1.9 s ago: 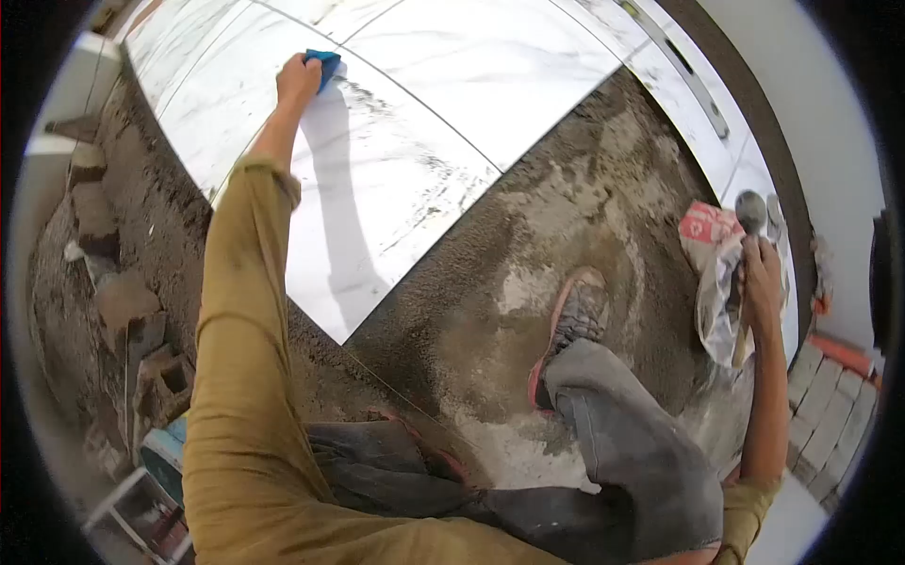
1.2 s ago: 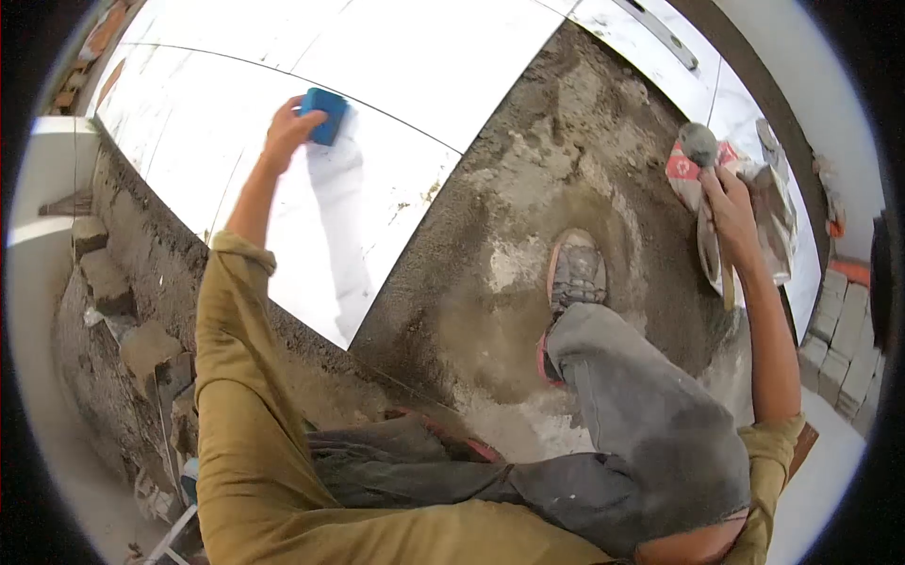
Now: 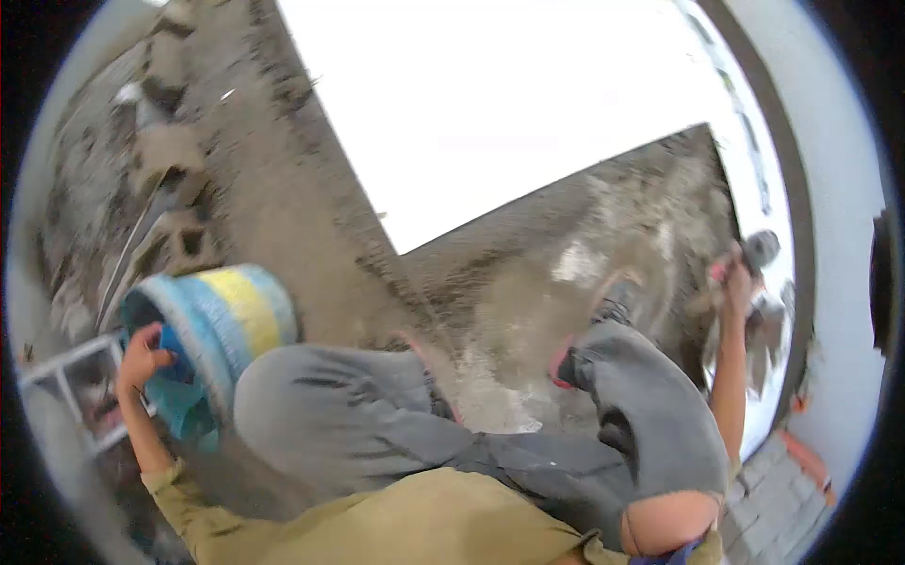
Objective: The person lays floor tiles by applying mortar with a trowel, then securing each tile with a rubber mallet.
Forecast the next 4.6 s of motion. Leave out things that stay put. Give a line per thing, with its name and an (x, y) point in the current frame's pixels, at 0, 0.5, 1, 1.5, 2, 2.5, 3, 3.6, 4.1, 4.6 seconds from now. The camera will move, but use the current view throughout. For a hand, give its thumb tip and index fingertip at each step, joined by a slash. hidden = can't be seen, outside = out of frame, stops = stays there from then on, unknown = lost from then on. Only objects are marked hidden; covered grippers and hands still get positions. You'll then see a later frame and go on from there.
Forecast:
blue sponge: (171, 350) (177, 338) (167, 342) (150, 116) (478, 7) (302, 33) (481, 7) (309, 71) (493, 52) (471, 29)
rubber mallet with wooden handle: (758, 253) (692, 256) (666, 257) (706, 279) (710, 323) (726, 293) (720, 304) (722, 295) (710, 296) (717, 266)
left hand: (169, 361)/(171, 340) (188, 334)/(195, 323) (173, 331)/(165, 327) (144, 154)/(150, 88) outside (295, 32)/(307, 23) (479, 4)/outside (294, 66)/(311, 60) (477, 43)/(492, 41) (458, 19)/(471, 16)
right hand: (732, 253)/(728, 254) (691, 265)/(697, 255) (670, 275)/(676, 262) (712, 293)/(708, 282) (710, 339)/(709, 328) (722, 310)/(724, 303) (719, 319)/(721, 302) (718, 314)/(722, 306) (707, 313)/(708, 298) (709, 281)/(711, 267)

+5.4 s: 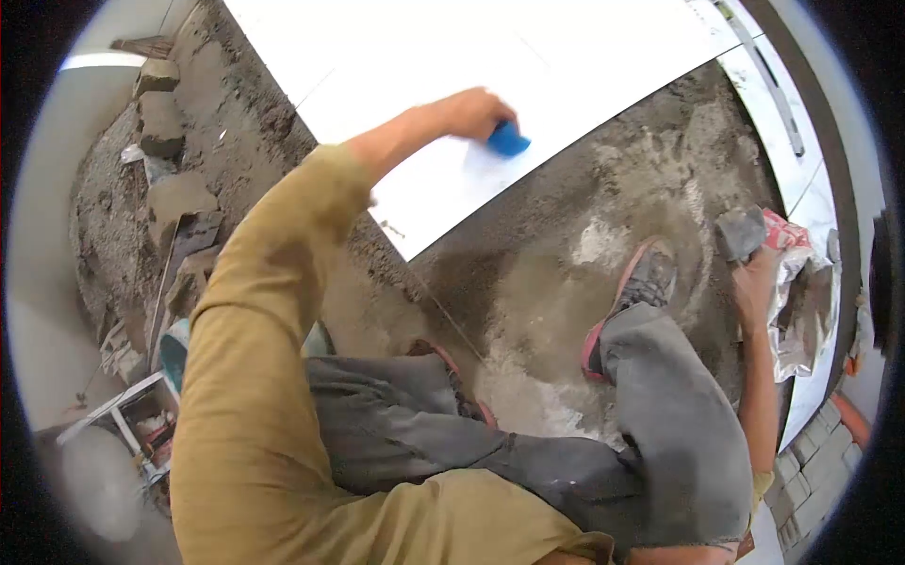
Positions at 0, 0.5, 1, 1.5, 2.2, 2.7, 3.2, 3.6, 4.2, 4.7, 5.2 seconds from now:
blue sponge: (506, 138) (302, 98) (264, 258) hidden hidden hidden hidden hidden hidden hidden hidden
rubber mallet with wooden handle: (741, 236) (748, 212) (720, 170) (601, 258) (852, 311) hidden hidden hidden hidden hidden (858, 172)
gray cloth rag: (833, 247) (833, 247) (833, 247) (833, 247) (833, 247) (828, 260) hidden (856, 274) (800, 231) (650, 165) (664, 199)
left hand: (496, 124)/(514, 133) (286, 92)/(299, 83) (238, 286)/(250, 247) (183, 344)/(177, 326) (565, 167)/(569, 148) (414, 229)/(408, 210) unknown
right hand: (732, 250)/(734, 234) (734, 227)/(740, 213) (699, 186)/(701, 164) (641, 306)/(647, 293) (844, 336)/(846, 329) (828, 282)/(833, 290) unknown

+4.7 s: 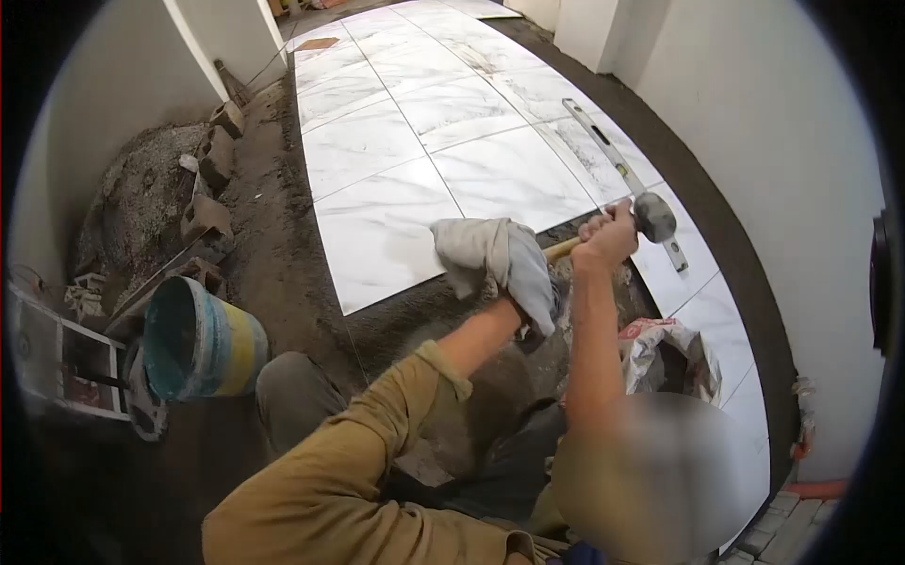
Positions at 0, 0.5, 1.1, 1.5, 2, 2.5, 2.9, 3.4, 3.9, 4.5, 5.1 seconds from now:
rubber mallet with wooden handle: (651, 219) (595, 202) (599, 207) (590, 195) (594, 270) (592, 341) (518, 356) (607, 351) (550, 343) (758, 285) (727, 370)
gray cloth rag: (498, 266) (505, 287) (525, 289) (554, 251) (498, 233) (521, 268) (514, 237) (539, 251) (500, 217) (441, 250) (448, 239)
left hand: (545, 254)/(548, 247) (544, 250)/(554, 260) (516, 272)/(525, 285) (514, 255)/(511, 247) (493, 228)/(491, 228) (496, 262)/(500, 269) (458, 218)/(474, 209) (528, 241)/(512, 240) (488, 214)/(506, 220) (466, 212)/(457, 203) (518, 237)/(530, 191)
right hand: (629, 194)/(613, 211) (566, 196)/(567, 209) (565, 197)/(564, 224) (569, 210)/(571, 208) (494, 291)/(497, 277) (510, 311)/(520, 296) (504, 280)/(497, 279) (520, 302)/(535, 290) (496, 293)/(499, 299) (737, 351)/(730, 361) (729, 378)/(738, 382)

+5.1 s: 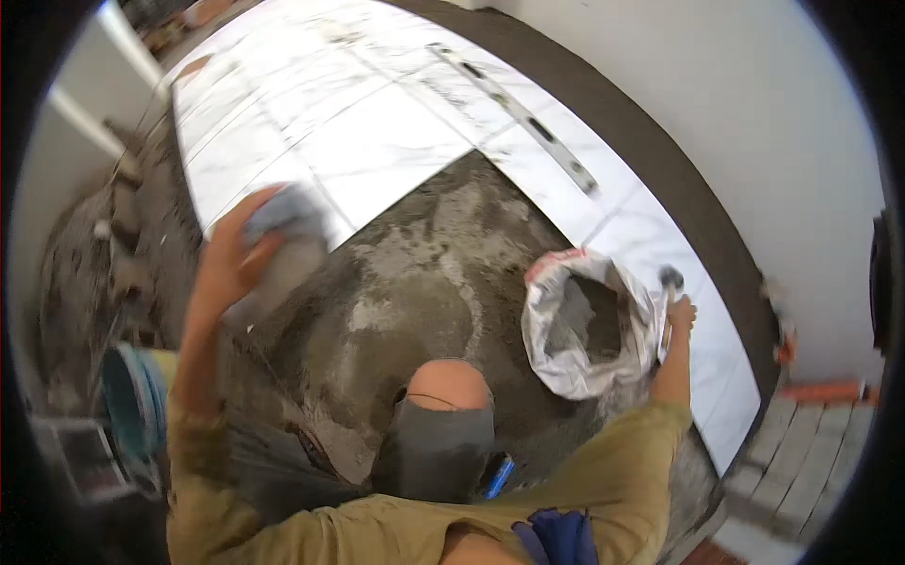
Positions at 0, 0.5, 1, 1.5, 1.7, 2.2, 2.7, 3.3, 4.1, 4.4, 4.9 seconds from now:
gray cloth rag: (283, 240) (636, 185) (629, 221) stops
blue bucket with yellow label: (137, 400) (137, 400) (137, 400) (137, 397) (141, 402) (142, 410) (141, 411) (134, 414) (128, 428) (126, 426) (139, 417)
white marble tile with terracotta back: (246, 246) (246, 246) (246, 246) (246, 246) (246, 246) (248, 246) (257, 242) (241, 232) (142, 307) (143, 328) (141, 347)
left hand: (278, 239)/(280, 186) (335, 255)/(330, 179) (125, 415)/(120, 410) (155, 442)/(148, 438) (158, 449)/(153, 448) (162, 449)/(156, 449) (164, 450)/(155, 448) (163, 454)/(155, 455) (160, 455)/(154, 453) (159, 455)/(155, 453) (143, 421)/(141, 410)
right hand: (672, 300)/(685, 302) (663, 175)/(660, 161) (366, 199)/(379, 199) (299, 287)/(299, 287) (300, 281)/(300, 279) (293, 280)/(292, 283) (298, 271)/(296, 277) (247, 248)/(250, 245) (97, 313)/(99, 296) (98, 339)/(100, 324) (94, 367)/(101, 348)

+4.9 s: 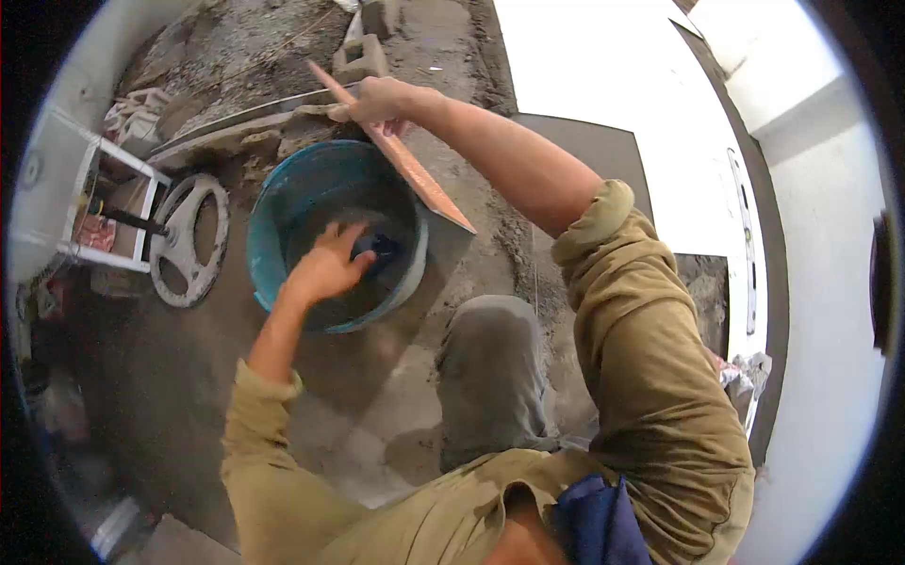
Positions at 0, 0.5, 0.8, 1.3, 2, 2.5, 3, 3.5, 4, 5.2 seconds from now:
blue sponge: (376, 253) (353, 247) (333, 241) (633, 243) (648, 244) (526, 235) (550, 256) (548, 116) (313, 215) (571, 226)
white marble tile with terracotta back: (399, 155) (417, 158) stops
left hand: (375, 255)/(361, 232) (362, 263)/(364, 248) (325, 233)/(339, 195) (654, 238)/(637, 235) (663, 248)/(651, 241) (533, 240)/(525, 229) (560, 255)/(539, 262) (572, 119)/(556, 103) (325, 213)/(305, 202) (595, 234)/(581, 229)
right hand: (339, 119)/(361, 109) (618, 250)/(622, 249) (572, 311)/(569, 302) (593, 369)/(582, 364) (596, 368)/(578, 356) (604, 377)/(587, 370) (603, 363)/(593, 356) (609, 295)/(608, 296) (614, 275)/(618, 264) (655, 340)/(651, 331)

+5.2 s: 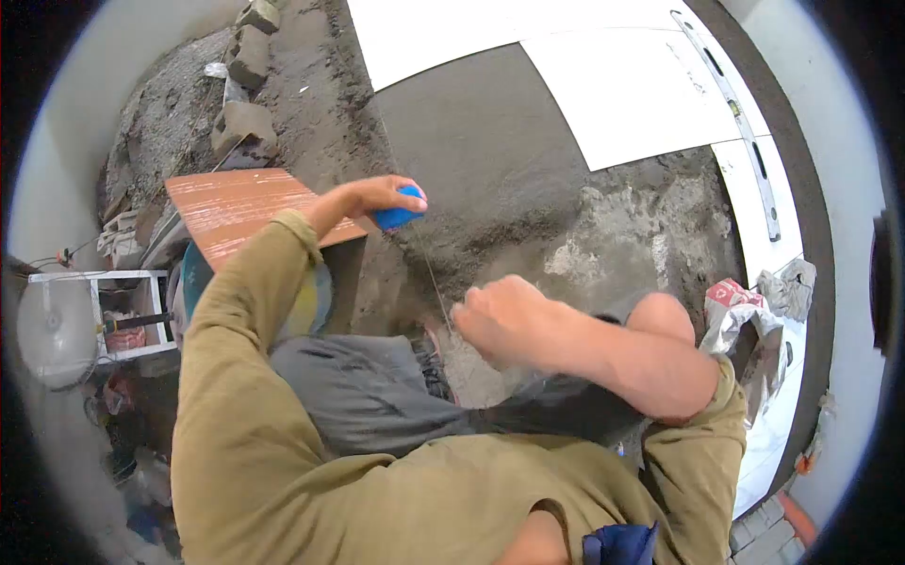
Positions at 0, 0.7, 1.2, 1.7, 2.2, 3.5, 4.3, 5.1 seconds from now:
blue sponge: (399, 208) (361, 99) (386, 82) (489, 47) (195, 106) (150, 266) (564, 113) (529, 94)
left hand: (425, 205)/(422, 202) (373, 95)/(365, 93) (398, 74)/(387, 75) (503, 37)/(493, 39) (198, 84)/(197, 74) (125, 255)/(147, 226) (579, 119)/(570, 110) (534, 86)/(529, 84)
right hand: (491, 335)/(486, 323) (495, 294)/(494, 285) (514, 293)/(514, 283) (553, 290)/(555, 282) (528, 302)/(527, 290) (561, 287)/(561, 286) (558, 299)/(554, 300) (560, 296)/(557, 296)

